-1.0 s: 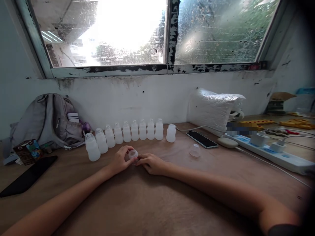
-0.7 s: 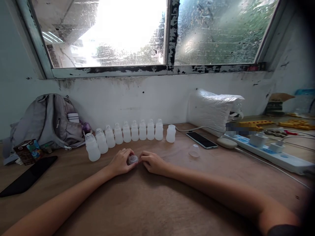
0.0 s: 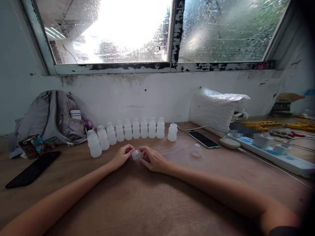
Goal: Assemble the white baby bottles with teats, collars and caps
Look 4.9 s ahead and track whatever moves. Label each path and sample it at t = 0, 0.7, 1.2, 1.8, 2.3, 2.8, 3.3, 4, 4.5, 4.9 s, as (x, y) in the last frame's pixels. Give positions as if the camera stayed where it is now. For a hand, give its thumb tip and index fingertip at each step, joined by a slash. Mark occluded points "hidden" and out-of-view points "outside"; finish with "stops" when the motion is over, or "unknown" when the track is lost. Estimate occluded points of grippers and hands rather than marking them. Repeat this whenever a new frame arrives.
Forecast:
white bottle collar: (136, 155) (145, 151) (146, 151) (147, 152) (147, 152) (144, 152) (144, 153) (145, 155) (143, 153) (143, 153)
clear silicone teat: (138, 157) (146, 152) (146, 152) (147, 152) (146, 153) (143, 153) (143, 155) (142, 155) (141, 153) (141, 153)
left hand: (136, 150)/(135, 153) (143, 155)/(143, 150) (146, 160)/(144, 152) (147, 162)/(145, 154) (146, 157)/(144, 153) (142, 151)/(142, 149) (143, 151)/(143, 149) (141, 149)/(140, 158) (141, 149)/(139, 152) (141, 151)/(142, 149)
right hand: (142, 160)/(139, 151) (145, 150)/(147, 148) (146, 150)/(148, 149) (147, 152)/(147, 147) (147, 153)/(145, 150) (147, 155)/(143, 148) (144, 154)/(143, 148) (149, 155)/(142, 150) (146, 150)/(143, 149) (142, 155)/(141, 149)

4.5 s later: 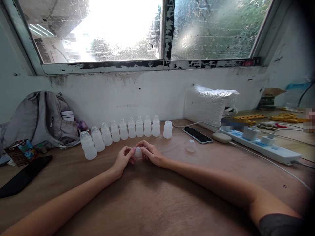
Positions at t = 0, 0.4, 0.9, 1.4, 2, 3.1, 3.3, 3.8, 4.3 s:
white bottle collar: (138, 152) (138, 152) (136, 152) (137, 152) (133, 145) (131, 148) stops
clear silicone teat: (136, 153) (136, 152) (133, 151) (134, 152) (131, 149) (128, 148) stops
white baby bottle body: (168, 130) (168, 130) (168, 130) (167, 130) (143, 142) (141, 146) stops
left hand: (136, 149)/(134, 151) (136, 150)/(137, 149) (135, 149)/(135, 149) (133, 146)/(134, 155) (133, 147)/(130, 146) (128, 143)/(128, 150) (128, 144)/(128, 150) (130, 147)/(128, 144) (128, 145)/(126, 143)
right hand: (141, 149)/(138, 148) (137, 155)/(136, 148) (162, 121)/(164, 113) (167, 132)/(166, 127) (146, 149)/(143, 138) (149, 148)/(143, 140) stops

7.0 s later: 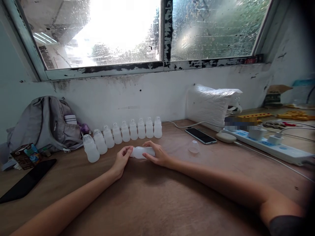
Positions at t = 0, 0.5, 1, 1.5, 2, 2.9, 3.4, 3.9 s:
white bottle collar: (133, 152) (133, 154) (133, 155) (134, 156) (129, 144) (132, 141) (135, 142) (137, 143)
clear silicone teat: (130, 152) (130, 154) (130, 156) (130, 157) (126, 143) (131, 137) (135, 139) (136, 140)
white baby bottle body: (143, 153) (144, 154) (143, 154) (144, 154) (139, 149) (135, 152) (137, 153) (138, 154)
clear domed bottle cap: (193, 147) (193, 147) (193, 147) (193, 147) (193, 147) (193, 147) (193, 147) (184, 139)
left hand: (133, 147)/(134, 147) (136, 157)/(137, 151) (137, 159)/(137, 154) (137, 161)/(136, 155) (129, 148)/(126, 140) (136, 157)/(129, 138) (137, 160)/(135, 142) (137, 161)/(137, 146)
right hand: (144, 155)/(143, 146) (146, 156)/(145, 150) (147, 152)/(146, 149) (147, 147)/(147, 150) (143, 154)/(139, 143) (143, 162)/(138, 155) (165, 148)/(163, 148) (180, 142)/(177, 139)

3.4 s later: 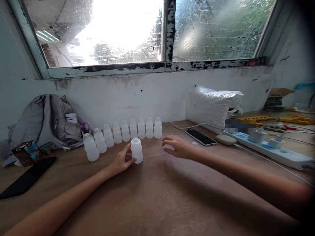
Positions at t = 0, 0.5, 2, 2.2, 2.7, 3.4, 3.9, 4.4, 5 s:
clear domed bottle cap: (194, 144) (184, 140) (136, 134) (136, 135) (138, 136) (135, 138) (136, 138) (135, 138) (137, 133)
left hand: (136, 159)/(135, 142) (137, 161)/(137, 146) (138, 162)/(139, 153) stops
right hand: (165, 149)/(163, 148) (180, 143)/(177, 140) (129, 138)/(144, 133) (127, 134)/(143, 133) (135, 134)/(137, 134) (138, 139)/(133, 138) (137, 139)/(133, 137) (136, 139)/(133, 138) (137, 133)/(134, 132)

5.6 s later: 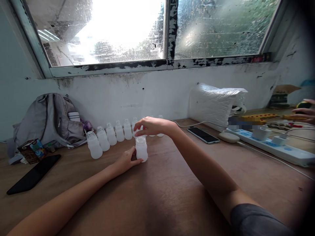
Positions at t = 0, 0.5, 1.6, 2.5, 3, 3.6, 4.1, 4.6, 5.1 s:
white bottle collar: (141, 141) (140, 141) (140, 142) (138, 141) (142, 140) (175, 124) (169, 122) (169, 119) (170, 119)
clear silicone teat: (140, 138) (140, 137) (140, 138) (137, 137) (142, 135) (175, 120) (170, 119) (170, 116) (170, 115)
white baby bottle body: (142, 151) (141, 152) (141, 152) (140, 152) (142, 151) (174, 131) (168, 129) (169, 126) (169, 125)
clear domed bottle cap: (140, 132) (140, 134) (140, 136) (137, 135) (142, 135) (175, 120) (170, 119) (170, 116) (170, 116)
left hand: (143, 160)/(141, 150) (141, 160)/(141, 151) (141, 162)/(140, 155) (141, 161)/(140, 151) (142, 164)/(141, 150) (142, 162)/(142, 156) (143, 160)/(143, 155) (142, 154)/(143, 150) (149, 159)/(153, 153)
right hand: (136, 135)/(136, 133) (120, 127)/(131, 133) (131, 130)/(135, 134) (138, 125)/(138, 135) (142, 158)/(141, 149) (174, 135)/(173, 130) (170, 137)/(169, 134) (169, 132)/(170, 130) (171, 130)/(177, 125)

